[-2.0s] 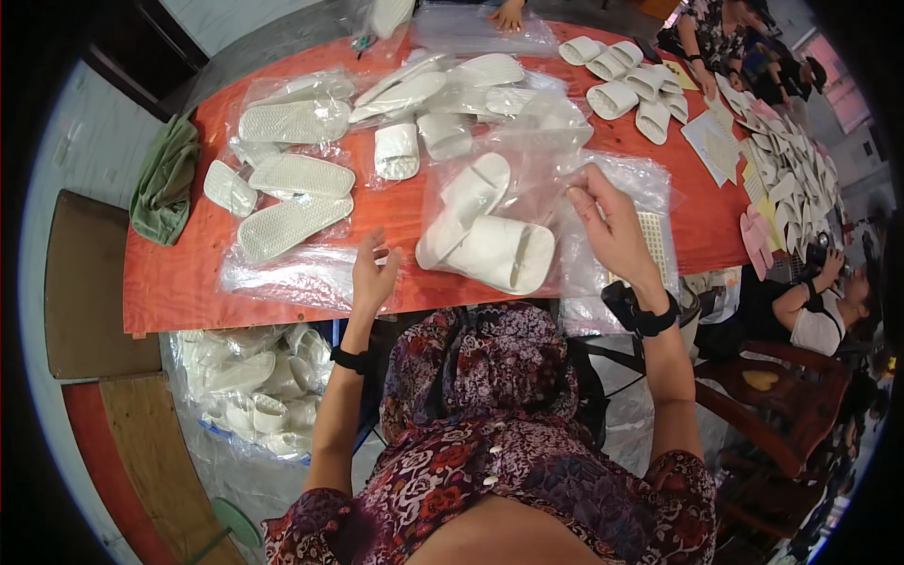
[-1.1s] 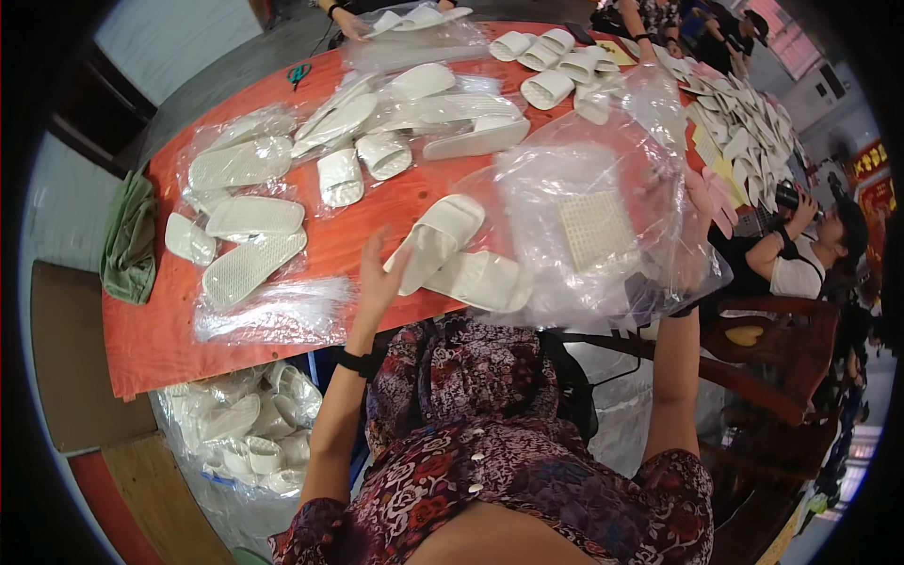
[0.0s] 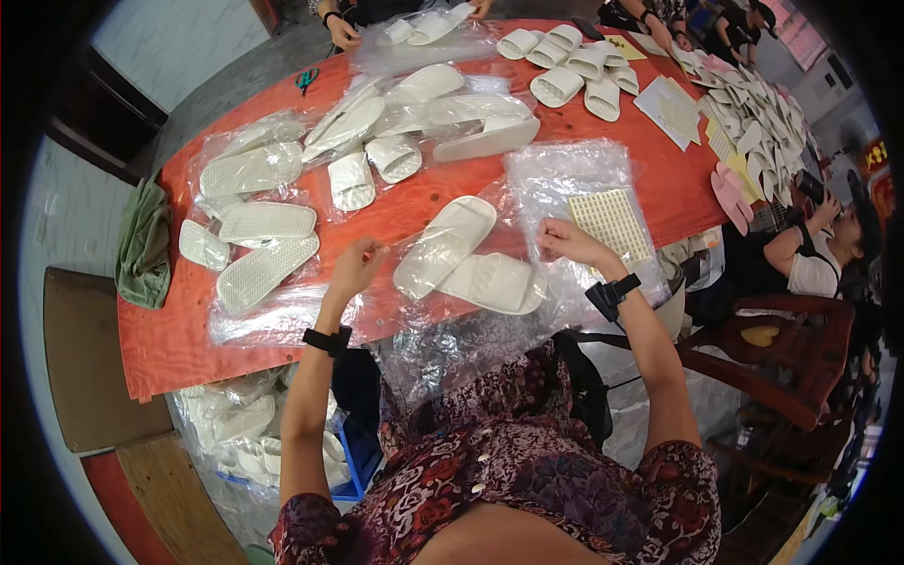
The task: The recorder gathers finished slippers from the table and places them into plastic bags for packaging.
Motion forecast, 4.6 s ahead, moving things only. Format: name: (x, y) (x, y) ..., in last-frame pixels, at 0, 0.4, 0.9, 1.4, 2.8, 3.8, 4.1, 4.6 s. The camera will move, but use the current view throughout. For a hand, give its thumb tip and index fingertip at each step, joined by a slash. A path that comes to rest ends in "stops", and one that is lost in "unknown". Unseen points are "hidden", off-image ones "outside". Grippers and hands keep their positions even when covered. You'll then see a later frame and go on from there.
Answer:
clear plastic bag: (452, 304) (455, 295) (473, 285) (504, 243) (451, 251) (584, 227) stops
left hand: (385, 247)/(379, 245) (427, 223)/(418, 216) (420, 205)/(418, 214) (460, 187)/(455, 199) (458, 211)/(449, 211) (544, 230)/(537, 189) (557, 258)/(557, 224) (560, 262)/(561, 229)
right hand: (537, 238)/(541, 243) (504, 237)/(509, 239) (572, 252)/(568, 259) (623, 260)/(599, 255) (393, 264)/(413, 216) (632, 225)/(631, 230) (634, 222)/(634, 226) (647, 230)/(650, 231)

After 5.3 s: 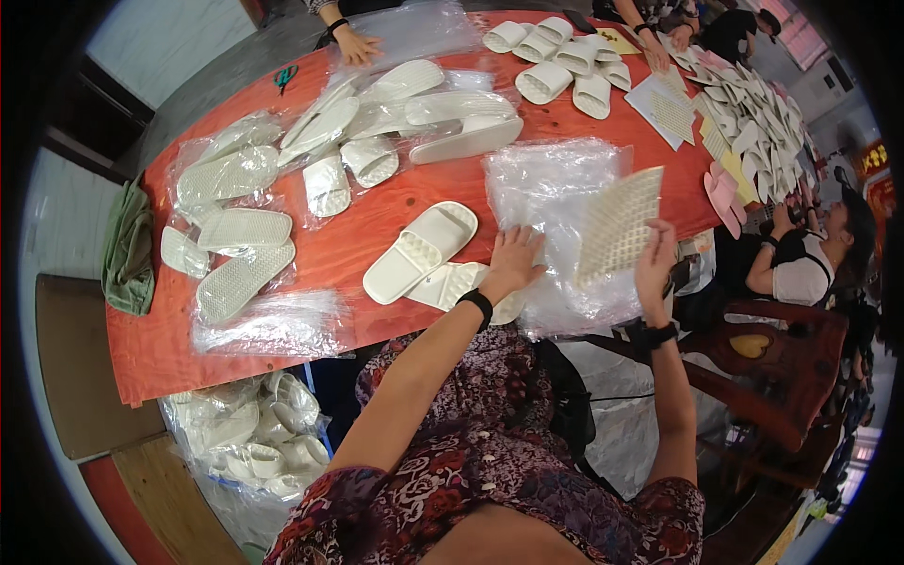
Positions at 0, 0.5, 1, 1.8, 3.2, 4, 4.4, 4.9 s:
white slipper (left foot): (420, 251) (420, 251) (420, 252) (379, 298) (377, 306) stops
white slipper (right foot): (459, 288) (459, 288) (452, 287) (435, 309) (439, 318) stops
yellow sticker sheet: (619, 225) (582, 217) stops
left hand: (542, 265)/(540, 235) (438, 237)/(434, 219) (408, 272)/(389, 250) (391, 331)/(375, 317) (406, 273)/(407, 270) (388, 263)/(390, 262) (416, 263)/(413, 260) (411, 267)/(410, 266)
right hand: (658, 231)/(655, 223) (588, 257)/(590, 242) (457, 297)/(485, 262) (433, 295)/(416, 297) (461, 316)/(462, 275) (428, 265)/(431, 259) stops

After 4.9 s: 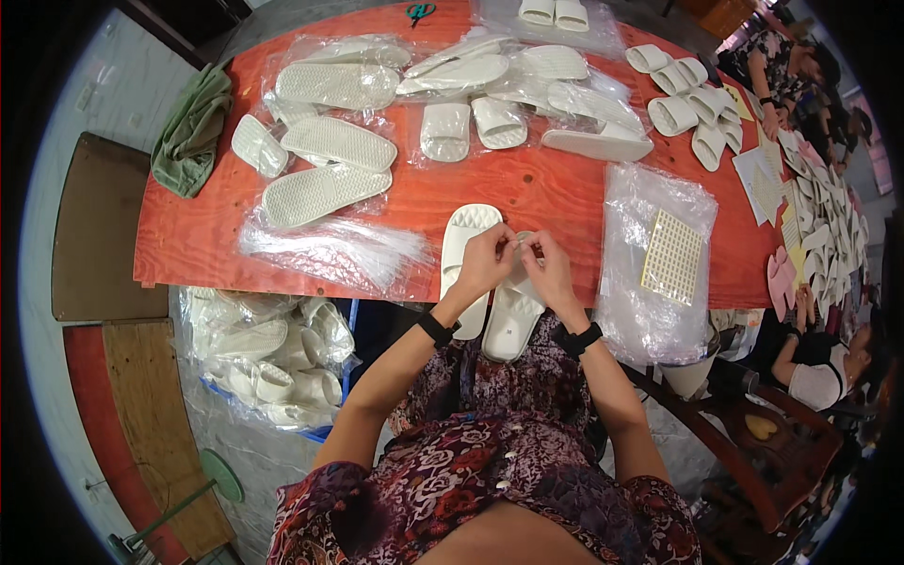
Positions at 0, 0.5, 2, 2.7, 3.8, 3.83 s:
white slipper (left foot): (465, 270) (465, 270) (466, 272) (508, 245) stops
white slipper (right foot): (516, 302) (516, 302) (516, 302) (549, 249) (562, 243) (562, 243)
left hand: (513, 243)/(511, 242) (516, 245)/(517, 242) (453, 253)/(450, 233) (411, 291)/(392, 256) (422, 281)/(411, 245) (424, 281)/(417, 246)
right hand: (526, 246)/(530, 245) (529, 252)/(532, 248) (543, 232)/(561, 213) (530, 237)/(522, 208) (451, 281)/(456, 274) (452, 282)/(457, 276)

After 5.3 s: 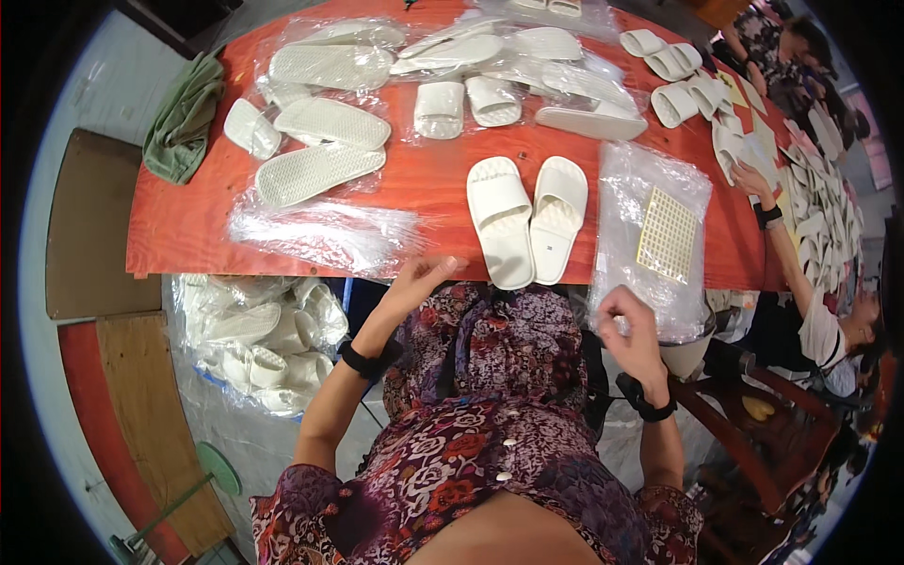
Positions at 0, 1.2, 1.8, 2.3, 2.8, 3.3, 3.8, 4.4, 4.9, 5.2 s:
white slipper (left foot): (500, 222) (500, 222) (501, 222) (490, 232) (482, 240) (482, 240) (482, 240) (482, 240) (474, 232) (474, 232)
white slipper (right foot): (555, 220) (555, 220) (557, 218) (550, 221) (548, 237) (546, 236) stops
thin clear plastic tie: (473, 268) (530, 248) (542, 218) (530, 211) (522, 216) (521, 213) (498, 189) (471, 190) (484, 217) (486, 219)
left hand: (453, 266)/(459, 257) (524, 249)/(524, 255) (507, 211)/(501, 183) (501, 223)/(497, 198) (516, 196)/(513, 196) (518, 195)/(509, 196) (487, 171)/(483, 174) (455, 186)/(458, 190) (475, 236)/(474, 238) (476, 231)/(476, 231)
right hand: (606, 319)/(609, 316) (539, 247)/(537, 245) (549, 214)/(539, 219) (539, 202)/(535, 221) (531, 235)/(532, 246) (526, 228)/(525, 237) (533, 237)/(528, 239) (496, 190)/(492, 187) (499, 190)/(494, 191) (498, 194)/(489, 195)

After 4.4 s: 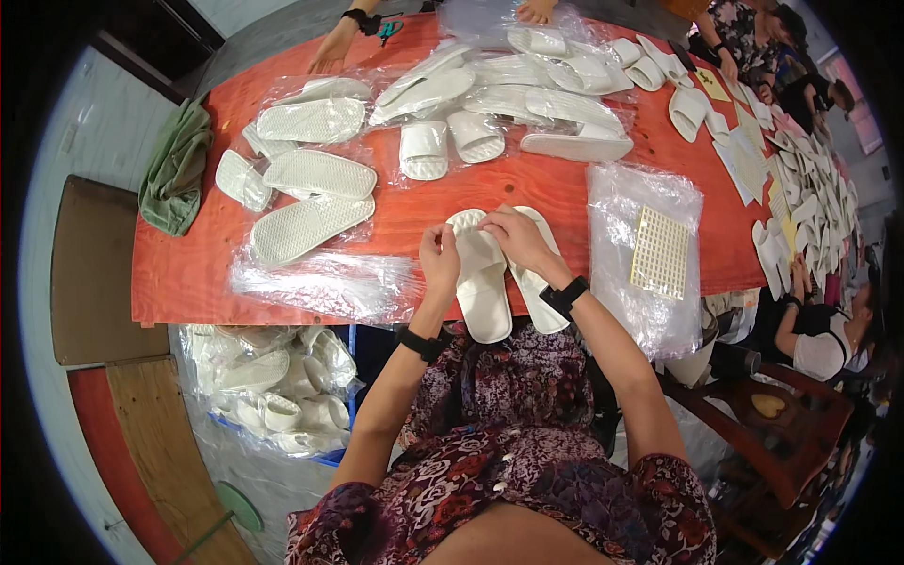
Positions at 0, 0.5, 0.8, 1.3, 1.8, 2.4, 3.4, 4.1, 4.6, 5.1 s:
thin clear plastic tie: (466, 229) (481, 253) (483, 254) (482, 258) (483, 262) (477, 282) (485, 296) (490, 298) (478, 299) (482, 297)
left hand: (450, 227)/(453, 229) (473, 273)/(473, 275) (474, 267)/(474, 267) (481, 265)/(485, 276) (474, 265)/(481, 274) (472, 271)/(477, 275) (472, 284)/(479, 286) (484, 305)/(486, 307) (469, 298)/(473, 297) (474, 295)/(479, 296)
right hand: (491, 228)/(486, 224) (494, 225)/(489, 226) (493, 228)/(485, 230) (487, 234)/(478, 232) (480, 248)/(484, 233) (481, 299)/(486, 286) (490, 311)/(497, 303) (497, 298)/(503, 284) (488, 305)/(492, 302) (489, 307)/(495, 304)

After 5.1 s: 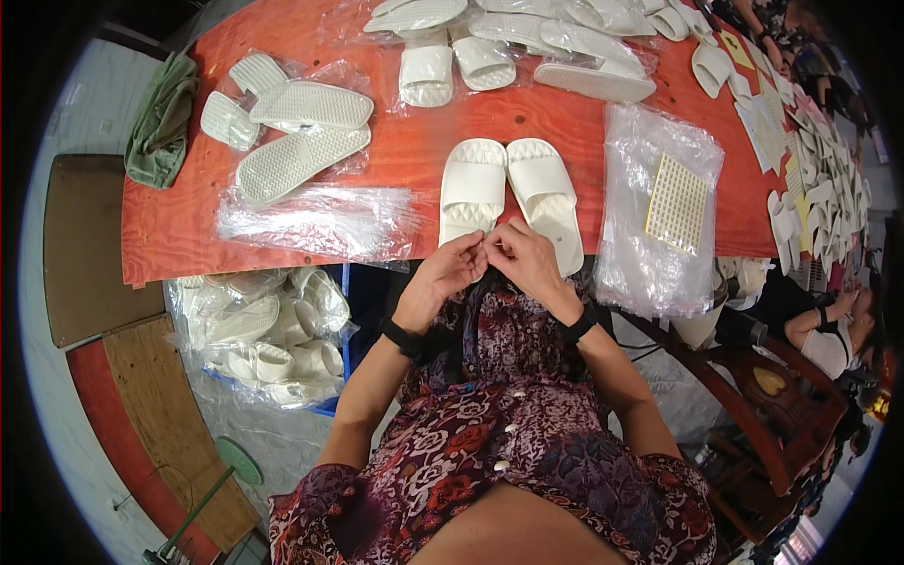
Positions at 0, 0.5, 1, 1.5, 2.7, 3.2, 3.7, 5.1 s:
white slipper (left foot): (472, 205) (472, 205) (472, 205) (472, 205) (667, 191) (740, 198) (735, 188) (735, 188)
white slipper (right foot): (545, 203) (545, 203) (545, 203) (545, 203) (695, 206) (762, 204) stops
bagged pair of white slippers: (307, 134) (307, 134) (307, 134) (307, 134) (307, 134) (307, 134) (307, 134) (435, 180)
left hand: (475, 234)/(480, 235) (477, 232)/(486, 233) (480, 226)/(491, 226) (481, 224)/(488, 226) (530, 230)/(537, 202) (444, 286)/(443, 268) (290, 207)/(253, 203) (369, 206)/(338, 183)
right hand: (492, 247)/(498, 243) (487, 244)/(497, 240) (493, 242)/(500, 239) (501, 233)/(510, 225) (684, 184)/(682, 168) (750, 196)/(750, 197) (593, 201)/(589, 198) (492, 177)/(493, 144)

